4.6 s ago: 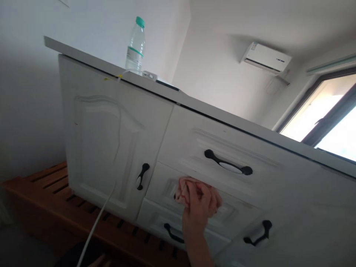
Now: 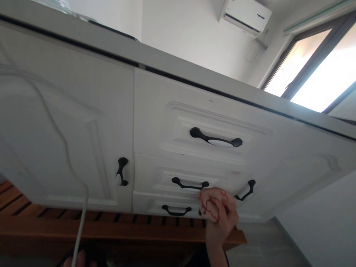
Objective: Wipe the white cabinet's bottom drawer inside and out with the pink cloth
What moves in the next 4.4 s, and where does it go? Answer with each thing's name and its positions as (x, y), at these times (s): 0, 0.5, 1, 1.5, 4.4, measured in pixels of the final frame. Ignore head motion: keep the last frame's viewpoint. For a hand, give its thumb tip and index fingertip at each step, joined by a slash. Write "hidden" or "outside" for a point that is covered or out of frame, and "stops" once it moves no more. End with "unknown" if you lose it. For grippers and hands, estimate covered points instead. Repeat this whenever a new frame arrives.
pink cloth: (215, 203) (148, 198) (225, 188) (212, 209) (157, 207)
white bottom drawer with black handle: (176, 208) (176, 208) (176, 208) (176, 208) (170, 262)
right hand: (217, 204)/(215, 200) (145, 199)/(144, 194) (224, 183)/(225, 180) (218, 213)/(216, 203) (150, 221)/(148, 226)

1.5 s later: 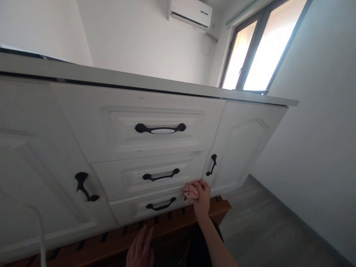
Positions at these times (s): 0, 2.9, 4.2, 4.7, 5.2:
pink cloth: (191, 191) (140, 208) (196, 242) (162, 260) outside
white bottom drawer with black handle: (160, 203) (160, 250) (155, 246) (157, 245) (159, 244)
left hand: (150, 242)/(155, 226) outside outside unknown
right hand: (197, 192)/(194, 185) (134, 223)/(133, 228) (206, 247)/(208, 247) unknown

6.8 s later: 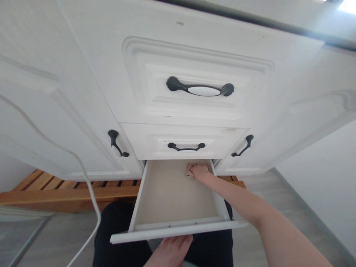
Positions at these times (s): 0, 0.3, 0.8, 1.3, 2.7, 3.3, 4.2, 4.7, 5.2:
pink cloth: (192, 171) (201, 201) (174, 204) (137, 207) (241, 221) (219, 197) (130, 170) (174, 173) (212, 174)
white bottom drawer with black handle: (178, 203) (177, 203) (180, 200) (181, 199) (178, 195) (182, 170) stops
left hand: outside/(193, 237) outside/(193, 237) outside/(195, 239) outside/(196, 240) (179, 242)/(195, 225) (180, 186)/(190, 174) (111, 221)/(106, 214) (110, 220)/(104, 215) (116, 214)/(109, 210)
right hand: (188, 179)/(188, 173) (196, 204)/(197, 198) unknown

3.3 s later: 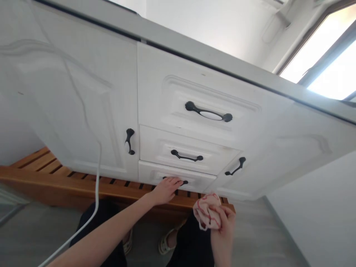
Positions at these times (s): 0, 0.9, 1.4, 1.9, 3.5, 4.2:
pink cloth: (208, 211) (131, 167) (169, 179) (204, 189) (141, 186) (167, 191)
left hand: (172, 194)/(183, 184) (96, 217)/(92, 209) (95, 217)/(90, 210) (103, 212)/(96, 206) (99, 213)/(92, 208) (103, 210)/(94, 207)
right hand: (213, 215)/(212, 208) (135, 173)/(129, 164) (173, 178)/(168, 176) (208, 193)/(210, 184) (138, 183)/(137, 186) (167, 190)/(164, 190)

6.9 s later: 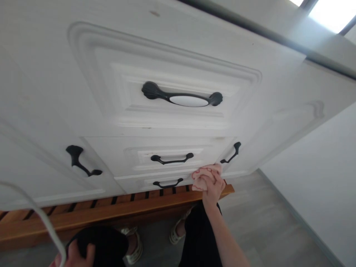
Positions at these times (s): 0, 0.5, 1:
pink cloth: (206, 177) (190, 191) (164, 227)
right hand: (203, 181)/(201, 178) (193, 194)/(189, 188) (164, 225)/(164, 219)

